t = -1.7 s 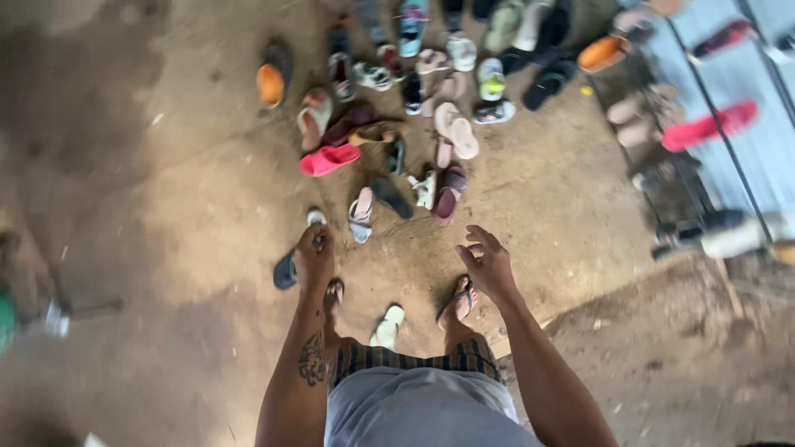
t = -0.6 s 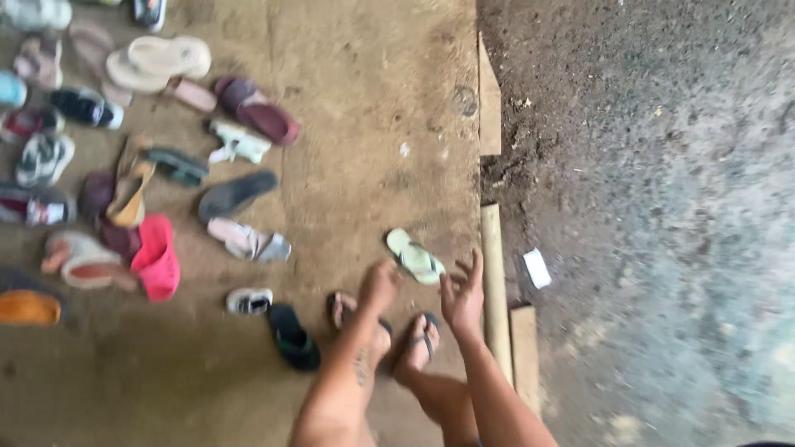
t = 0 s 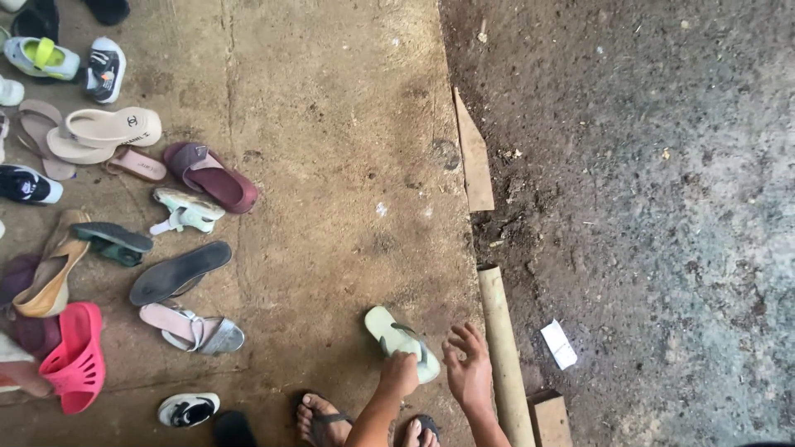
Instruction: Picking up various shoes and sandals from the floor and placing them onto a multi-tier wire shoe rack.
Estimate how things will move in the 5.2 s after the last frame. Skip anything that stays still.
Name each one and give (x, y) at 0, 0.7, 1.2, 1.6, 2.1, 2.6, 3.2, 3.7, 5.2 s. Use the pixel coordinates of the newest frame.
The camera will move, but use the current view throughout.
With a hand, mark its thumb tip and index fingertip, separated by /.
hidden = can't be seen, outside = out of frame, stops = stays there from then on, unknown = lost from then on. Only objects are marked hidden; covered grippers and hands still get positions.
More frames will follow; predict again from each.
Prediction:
light green flip-flop: (400, 341) (490, 413) outside outside hidden hidden hidden outside outside
left hand: (412, 368)/(413, 360) (460, 377)/(456, 377) outside outside unknown
right hand: (447, 342)/(453, 327) outside/(541, 388) outside outside/(540, 438) (482, 379)/(466, 330) (653, 252)/(575, 227) outside outside outside

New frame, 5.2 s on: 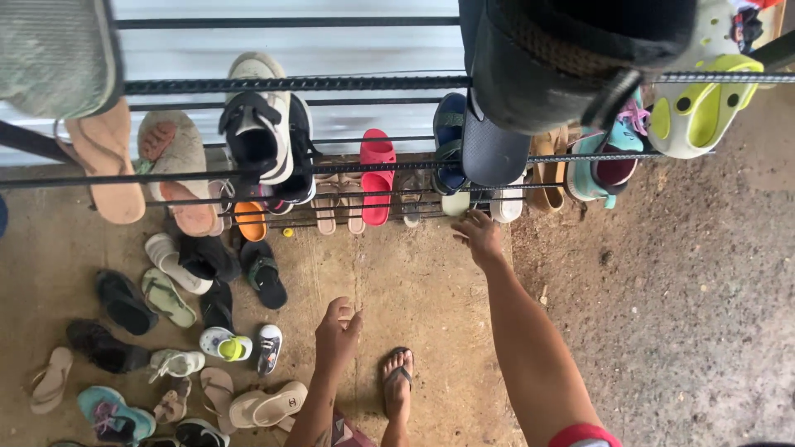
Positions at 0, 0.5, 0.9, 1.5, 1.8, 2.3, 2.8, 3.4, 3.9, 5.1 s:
maroon slide sandal: (352, 435) (352, 435) (352, 435) (352, 435) (352, 435) (349, 424) (348, 444) outside outside outside
left hand: (360, 315)/(347, 299) (358, 367)/(323, 343) outside outside (383, 437)/(364, 441) (376, 430)/(381, 435) (370, 443)/(371, 446) outside outside outside
right hand: (463, 221)/(468, 209) (455, 293)/(463, 267) (425, 405)/(426, 364) outside/(385, 432) outside/(385, 434) outside/(380, 433) outside/(392, 445) outside outside outside

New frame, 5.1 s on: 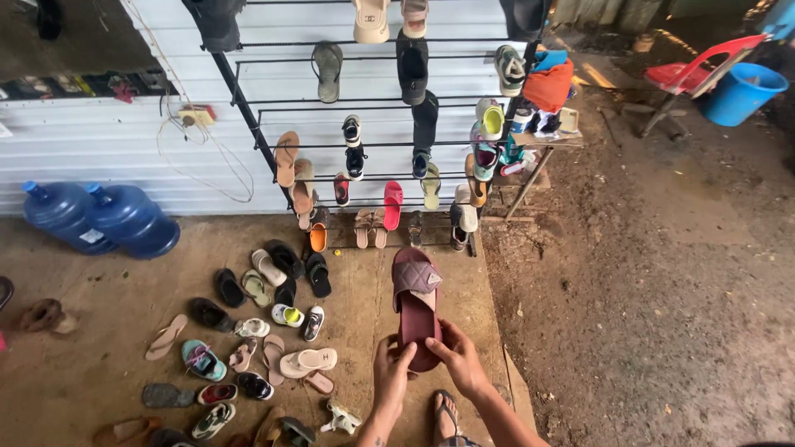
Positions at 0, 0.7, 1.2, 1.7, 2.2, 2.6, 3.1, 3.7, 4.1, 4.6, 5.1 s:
maroon slide sandal: (416, 307) (423, 229) (366, 182) (269, 105) (269, 86) (271, 82) (274, 86) (276, 74) stops
left hand: (412, 343)/(402, 335) (421, 265)/(412, 262) (365, 219)/(359, 217) (271, 136)/(267, 136) (268, 114)/(268, 117) (266, 110)/(267, 113) (266, 113)/(268, 116) (285, 169)/(288, 174) (308, 244)/(310, 253) (321, 330)/(330, 342) (300, 392)/(300, 391)
right hand: (429, 339)/(433, 318) (435, 261)/(434, 248) (407, 228)/(410, 217) (367, 186)/(368, 185) (357, 175)/(358, 175) (349, 167)/(349, 168) (351, 167)/(349, 169) (350, 174)/(347, 176) (365, 205)/(364, 204) (386, 266)/(386, 269) (373, 299)/(374, 304)

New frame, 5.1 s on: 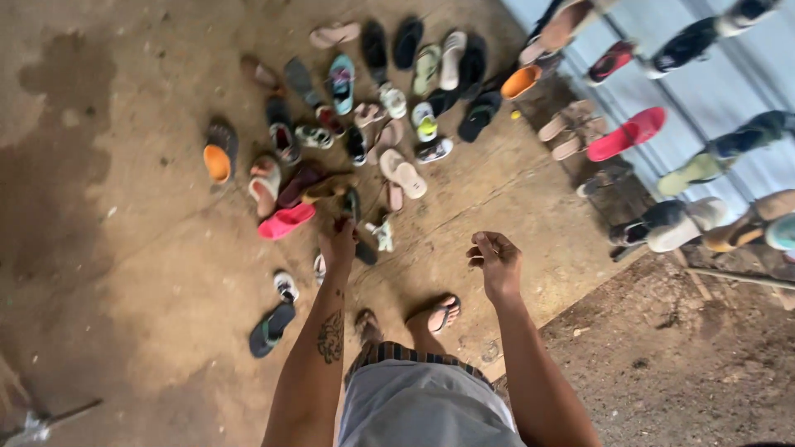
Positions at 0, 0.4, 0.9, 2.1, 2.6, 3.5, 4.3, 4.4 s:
small white strappy sandal: (381, 232) (381, 232) (381, 232) (386, 241) (390, 256) (486, 296) (543, 364) (548, 382)
left hand: (349, 220)/(350, 220) (294, 261)/(296, 257) (346, 265)/(342, 268) (393, 261)/(385, 253) (382, 274)/(377, 266) (463, 309)/(469, 308) (507, 358)/(510, 348) (512, 376)/(514, 363)
right hand: (480, 236)/(475, 238) (412, 242)/(411, 245) (386, 253)/(401, 238) (396, 264)/(397, 261) (410, 296)/(420, 291) (502, 333)/(520, 322) (500, 396)/(535, 394) (503, 409)/(533, 407)

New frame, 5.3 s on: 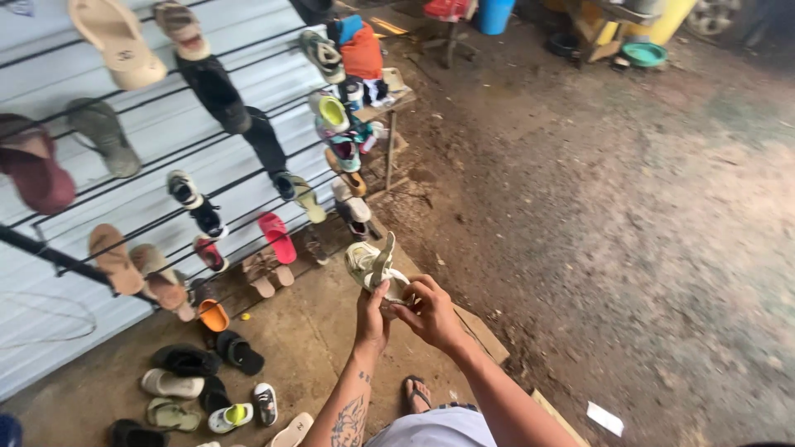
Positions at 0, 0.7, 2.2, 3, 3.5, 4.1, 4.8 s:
small white strappy sandal: (376, 271) (348, 209) (318, 209) (283, 210) (233, 231) (166, 261) (140, 219)
left hand: (383, 281)/(387, 273) (317, 256)/(329, 252) (311, 260)/(314, 261) (298, 235)/(292, 236) (251, 255)/(240, 257) (179, 290)/(170, 292) (149, 244)/(142, 239)
right hand: (395, 309)/(405, 296) (368, 242)/(375, 233) (345, 235)/(347, 228) (310, 247)/(312, 237) (264, 252)/(259, 229) (266, 246)/(261, 232) (255, 234)/(255, 225)

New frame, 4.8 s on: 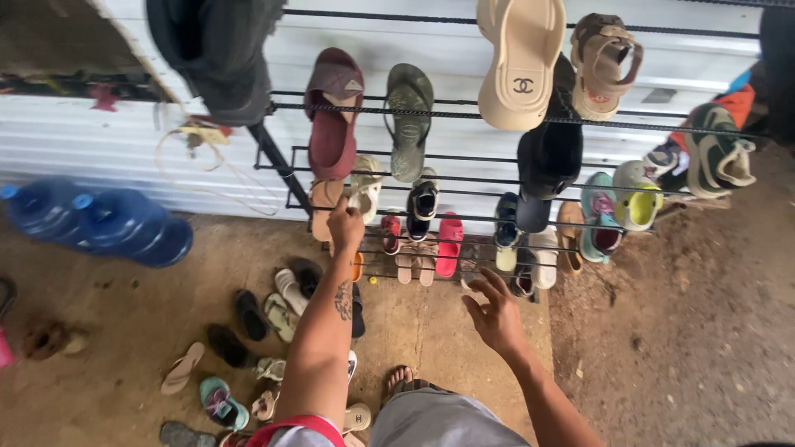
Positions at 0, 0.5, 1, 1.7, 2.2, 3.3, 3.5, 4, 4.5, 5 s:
small white strappy sandal: (363, 189) (366, 183) (369, 172) stops
beige platform sandal with logo: (356, 417) (356, 417) (356, 417) (356, 417) (356, 417) (346, 411) (349, 413) (335, 424) (341, 432) (373, 429)
left hand: (351, 207)/(348, 195) (353, 198)/(355, 197) (353, 211)/(344, 204) (337, 363)/(330, 358) outside (371, 409)/(364, 423) (368, 408)/(368, 412) (350, 428)/(351, 425) (352, 443)/(343, 443) outside/(375, 439)
right hand: (467, 298)/(471, 283) (456, 291)/(460, 280) (439, 298)/(444, 285) (435, 375)/(430, 350) (436, 440)/(425, 388) (388, 401)/(386, 392) (390, 403)/(388, 394) (386, 414)/(385, 401) (393, 433)/(392, 413) outside/(427, 419)

